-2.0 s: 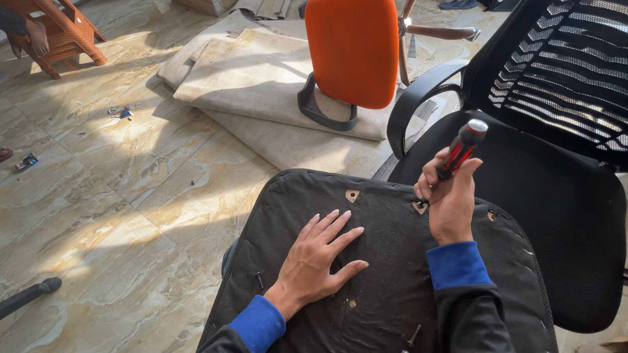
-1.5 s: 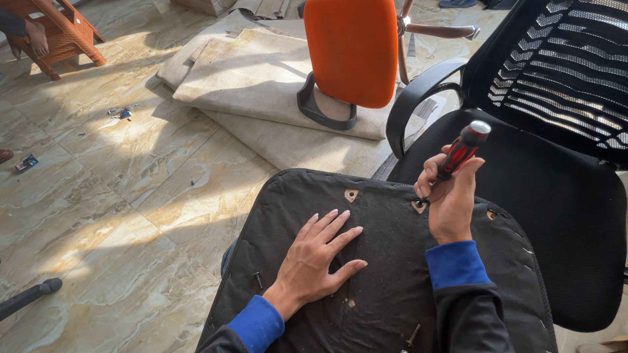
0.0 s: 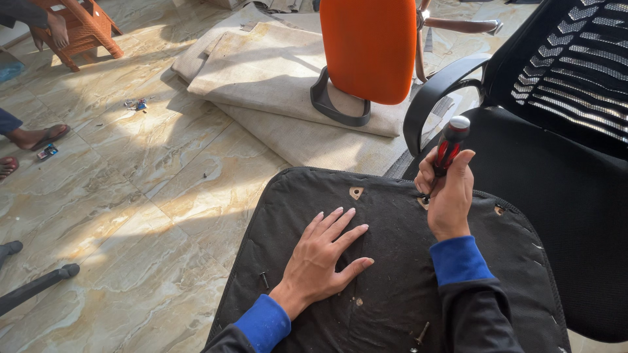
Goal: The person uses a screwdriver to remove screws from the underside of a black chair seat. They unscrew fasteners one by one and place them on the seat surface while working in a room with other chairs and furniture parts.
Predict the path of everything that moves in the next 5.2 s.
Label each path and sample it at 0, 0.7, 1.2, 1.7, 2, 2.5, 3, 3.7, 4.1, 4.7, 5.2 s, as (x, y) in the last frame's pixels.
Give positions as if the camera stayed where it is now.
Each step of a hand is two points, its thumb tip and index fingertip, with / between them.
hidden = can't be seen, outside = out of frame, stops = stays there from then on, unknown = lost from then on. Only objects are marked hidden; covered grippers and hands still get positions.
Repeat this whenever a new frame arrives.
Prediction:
red and black screwdriver: (444, 160) (437, 163) (455, 158) (451, 155) (452, 152) (446, 157) (439, 158) (429, 176) (445, 166) (454, 160) (466, 154)
right hand: (475, 152)/(433, 159) (468, 151)/(425, 155) (488, 156)/(443, 155) (478, 158)/(442, 158) (463, 158)/(443, 156) (474, 156)/(428, 158) (466, 161)/(430, 160) (459, 163)/(419, 176) (475, 162)/(433, 166) (478, 163)/(444, 156) (485, 163)/(450, 158)

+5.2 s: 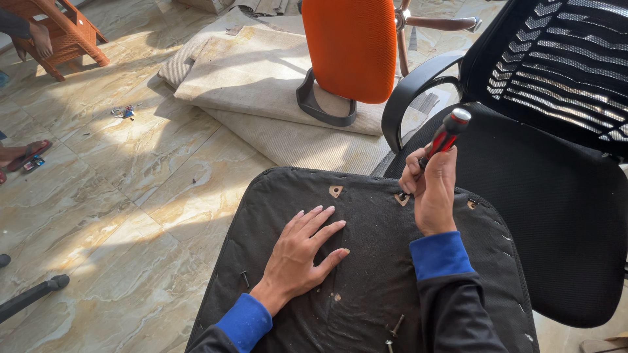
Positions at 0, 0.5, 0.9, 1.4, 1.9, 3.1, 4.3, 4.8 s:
red and black screwdriver: (437, 149) (429, 151) (441, 150) (434, 158) (428, 159) (440, 157) (434, 157) (449, 153)
right hand: (454, 157)/(424, 154) (451, 151)/(416, 152) (438, 152)/(423, 149) (462, 154)/(418, 152) (457, 154)/(418, 153) (462, 161)/(435, 158) (453, 158)/(431, 154) (463, 157)/(431, 151)

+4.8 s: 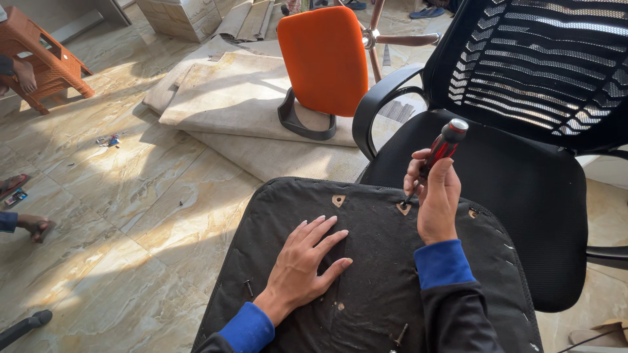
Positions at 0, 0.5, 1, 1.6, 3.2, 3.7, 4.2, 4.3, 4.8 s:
red and black screwdriver: (436, 158) (432, 160) (428, 165) (409, 167) (427, 168) (424, 170) (412, 196) (411, 196) (420, 196)
right hand: (449, 161)/(418, 157) (456, 161)/(416, 163) (456, 165)/(416, 164) (422, 169)/(404, 163) (450, 166)/(417, 170) (416, 161)/(415, 172) (392, 212)/(408, 205) (394, 208)/(411, 204) (403, 206)/(413, 212)

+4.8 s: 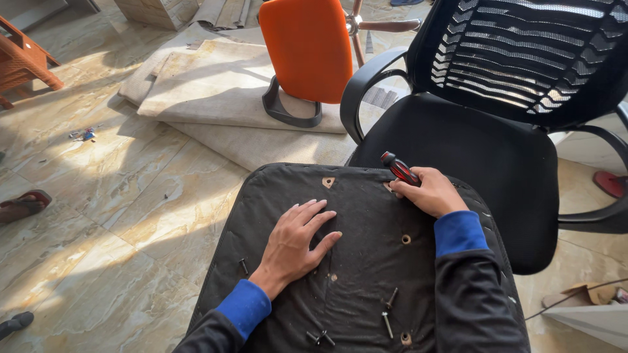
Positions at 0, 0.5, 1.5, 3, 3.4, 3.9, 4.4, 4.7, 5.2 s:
red and black screwdriver: (406, 176) (416, 211) (424, 223) (451, 197) (456, 199) (464, 201) (454, 194) (448, 188) (447, 188)
right hand: (391, 186)/(400, 191) (402, 221)/(403, 223) (410, 234)/(426, 223) (439, 202)/(451, 181) (442, 199)/(455, 172) (437, 194)/(446, 187) (427, 194)/(441, 181) (447, 197)/(438, 179) (440, 197)/(439, 182)

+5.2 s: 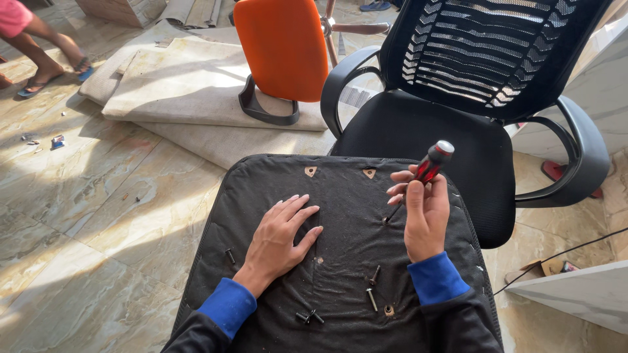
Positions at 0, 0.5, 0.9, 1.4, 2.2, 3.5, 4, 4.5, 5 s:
red and black screwdriver: (422, 176) (414, 176) (422, 174) (421, 172) (417, 183) (398, 172) (411, 167) (424, 173) (423, 170)
right hand: (416, 183)/(414, 171) (406, 180)/(406, 170) (418, 182)/(411, 168) (418, 181)/(413, 168) (400, 181)/(410, 175) (401, 178)/(387, 163) (415, 175)/(398, 166) (438, 175)/(410, 163) (434, 178)/(413, 163)

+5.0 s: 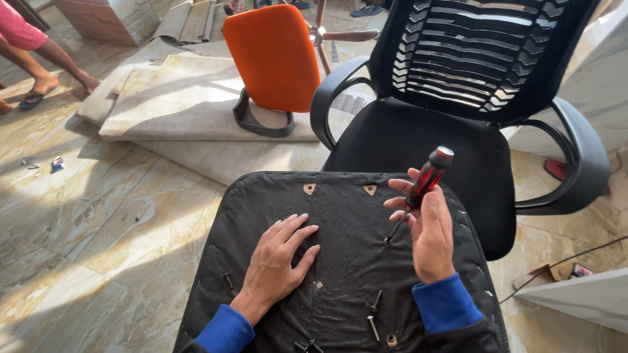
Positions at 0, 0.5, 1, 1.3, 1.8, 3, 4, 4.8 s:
red and black screwdriver: (423, 185) (410, 180) (414, 188) (423, 185) (423, 189) (426, 179) (408, 195) (419, 193)
left hand: (316, 249)/(314, 228) (314, 249)/(312, 226) (316, 249)/(312, 227) (316, 248)/(312, 227) (314, 249)/(311, 227) (315, 248)/(299, 219) stops
right hand: (436, 195)/(413, 178) (424, 192)/(404, 179) (409, 196)/(403, 181) (415, 195)/(411, 185) (440, 198)/(409, 179) (432, 190)/(409, 175) (397, 200)/(391, 190) (413, 199)/(411, 188)

